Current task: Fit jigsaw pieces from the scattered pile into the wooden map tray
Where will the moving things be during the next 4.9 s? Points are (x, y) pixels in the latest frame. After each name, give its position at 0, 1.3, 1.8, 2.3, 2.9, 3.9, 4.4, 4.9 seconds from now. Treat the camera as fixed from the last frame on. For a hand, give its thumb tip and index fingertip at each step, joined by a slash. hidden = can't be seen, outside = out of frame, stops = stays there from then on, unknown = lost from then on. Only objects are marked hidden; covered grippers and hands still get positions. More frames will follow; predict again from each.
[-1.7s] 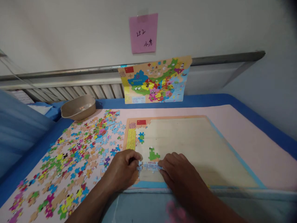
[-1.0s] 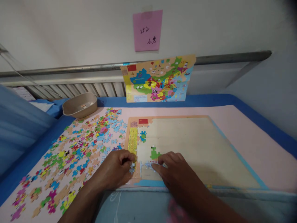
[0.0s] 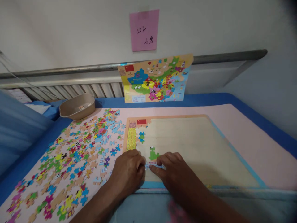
light blue jigsaw piece with printed text: hidden hidden hidden (130, 168) (131, 168) (131, 170) (144, 167) (144, 167)
left hand: (138, 165)/(142, 169) (132, 162)/(137, 165) (130, 162)/(135, 163) (122, 172)/(125, 171) (123, 173)/(125, 170) (128, 165)/(131, 165) (138, 161)/(144, 165) (138, 159)/(142, 163)

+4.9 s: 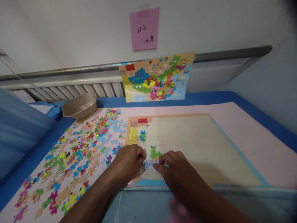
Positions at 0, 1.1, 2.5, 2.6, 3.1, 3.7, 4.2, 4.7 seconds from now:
left hand: (139, 157)/(143, 162) (140, 158)/(144, 161) (138, 158)/(142, 160) (138, 158)/(142, 161) (139, 161)/(143, 162) (139, 162)/(143, 163) (138, 163)/(142, 167) (137, 164)/(143, 166)
right hand: (162, 167)/(155, 168) (153, 173)/(151, 174) (153, 174)/(150, 172) (152, 174)/(149, 172) (156, 172)/(153, 171) stops

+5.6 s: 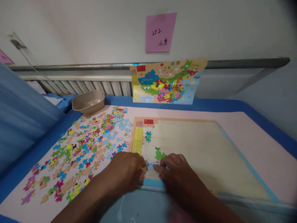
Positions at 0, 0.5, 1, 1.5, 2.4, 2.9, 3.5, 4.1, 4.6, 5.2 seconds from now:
left hand: (137, 169)/(138, 173) (140, 179)/(145, 179) (140, 176)/(143, 180) stops
right hand: (161, 172)/(156, 173) (158, 171)/(152, 169) (157, 171)/(150, 167) (157, 172)/(151, 167) (158, 171)/(153, 170) (161, 169)/(155, 167) (154, 167)/(155, 168) stops

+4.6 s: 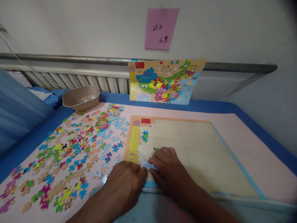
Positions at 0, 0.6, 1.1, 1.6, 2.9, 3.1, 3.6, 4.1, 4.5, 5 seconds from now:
right hand: (150, 168)/(150, 168) (150, 168)/(150, 168) (150, 169)/(151, 168) (150, 168)/(151, 168) (150, 168)/(150, 166) (161, 169)/(159, 164) (168, 170)/(164, 169) (162, 170)/(157, 168) (163, 170)/(158, 168) (167, 175)/(155, 169)

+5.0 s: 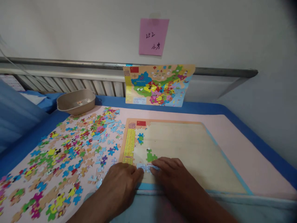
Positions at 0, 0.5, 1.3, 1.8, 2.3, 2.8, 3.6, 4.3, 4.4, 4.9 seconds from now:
left hand: (134, 178)/(136, 181) (132, 180)/(136, 181) (132, 181)/(137, 181) (133, 180)/(138, 181) (128, 169)/(127, 175) (133, 171)/(129, 180) (133, 175)/(130, 183) stops
right hand: (161, 175)/(150, 171) (158, 177)/(150, 174) (161, 176)/(151, 171) (158, 174)/(150, 172) (158, 174)/(149, 170) (162, 167)/(155, 166) (159, 168)/(156, 172) (162, 164)/(160, 168) (162, 164)/(163, 171) (161, 164)/(161, 174)

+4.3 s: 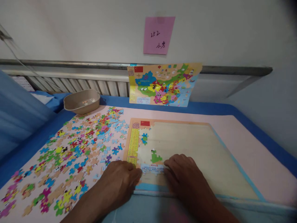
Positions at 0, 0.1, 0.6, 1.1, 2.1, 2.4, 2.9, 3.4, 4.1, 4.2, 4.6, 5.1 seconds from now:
left hand: (136, 175)/(133, 184) (136, 176)/(133, 184) (137, 175)/(134, 183) (137, 175)/(135, 183) (78, 147)/(88, 142) (29, 166)/(51, 160) (82, 185)/(89, 184) (91, 175)/(96, 177) (99, 178)/(102, 178) (94, 180)/(97, 178) (84, 173)/(85, 172) (89, 173)/(92, 172)

